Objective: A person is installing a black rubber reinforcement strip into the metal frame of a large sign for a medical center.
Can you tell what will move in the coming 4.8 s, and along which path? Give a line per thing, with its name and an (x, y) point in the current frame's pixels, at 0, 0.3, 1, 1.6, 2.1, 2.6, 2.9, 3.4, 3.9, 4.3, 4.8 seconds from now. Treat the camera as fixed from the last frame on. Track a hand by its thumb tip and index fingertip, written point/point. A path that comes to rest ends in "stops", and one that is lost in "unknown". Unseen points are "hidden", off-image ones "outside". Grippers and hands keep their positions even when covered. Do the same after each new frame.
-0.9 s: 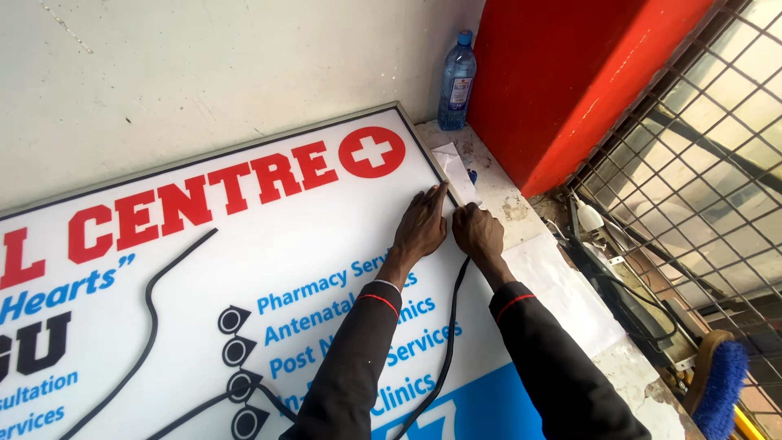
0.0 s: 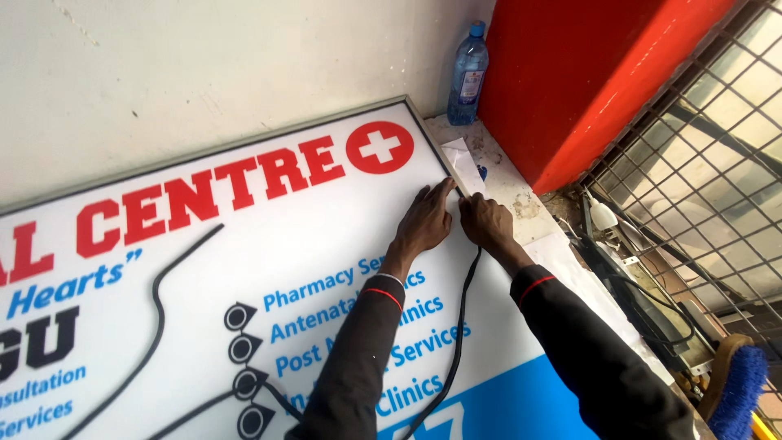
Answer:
long black rubber strip: (472, 269) (476, 260) (477, 259) (471, 266) (476, 246) (474, 263) (485, 278) (496, 291) stops
left hand: (443, 213)/(453, 178) (445, 213)/(444, 177) (441, 202)/(437, 173) (445, 192)/(440, 168) (490, 292)/(475, 276) (472, 283)/(464, 259) (492, 309)/(485, 285) (492, 320)/(490, 294) (495, 320)/(495, 300) (508, 332)/(498, 308) (496, 323)/(493, 306)
right hand: (462, 199)/(474, 210) (455, 189)/(469, 204) (450, 187)/(462, 199) (458, 201)/(465, 200) (478, 227)/(474, 217) (495, 228)/(486, 226) (476, 242)/(485, 220) (471, 216)/(480, 224) (468, 212)/(482, 227) (471, 206)/(479, 231) (469, 213)/(478, 236)

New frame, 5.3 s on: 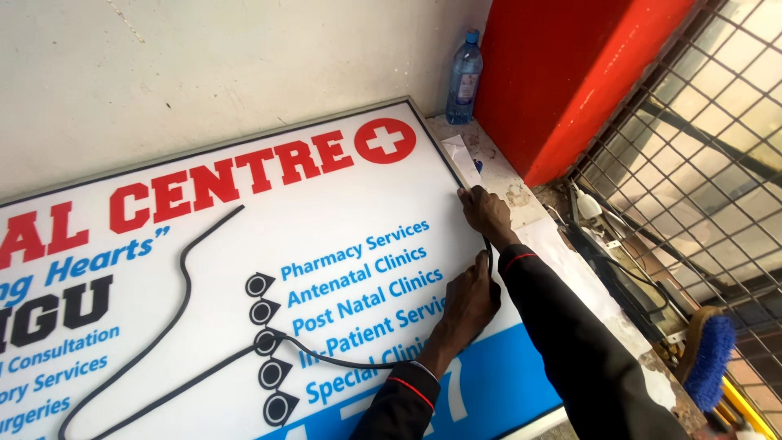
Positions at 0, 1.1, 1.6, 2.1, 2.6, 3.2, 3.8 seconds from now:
left hand: (493, 284)/(488, 258) (478, 276)/(486, 254) (482, 276)/(487, 261) stops
right hand: (462, 190)/(472, 201) (474, 189)/(470, 197) (472, 209)/(481, 220) (486, 198)/(486, 214) (475, 196)/(484, 210) (473, 197)/(478, 202) (457, 177)/(473, 189)

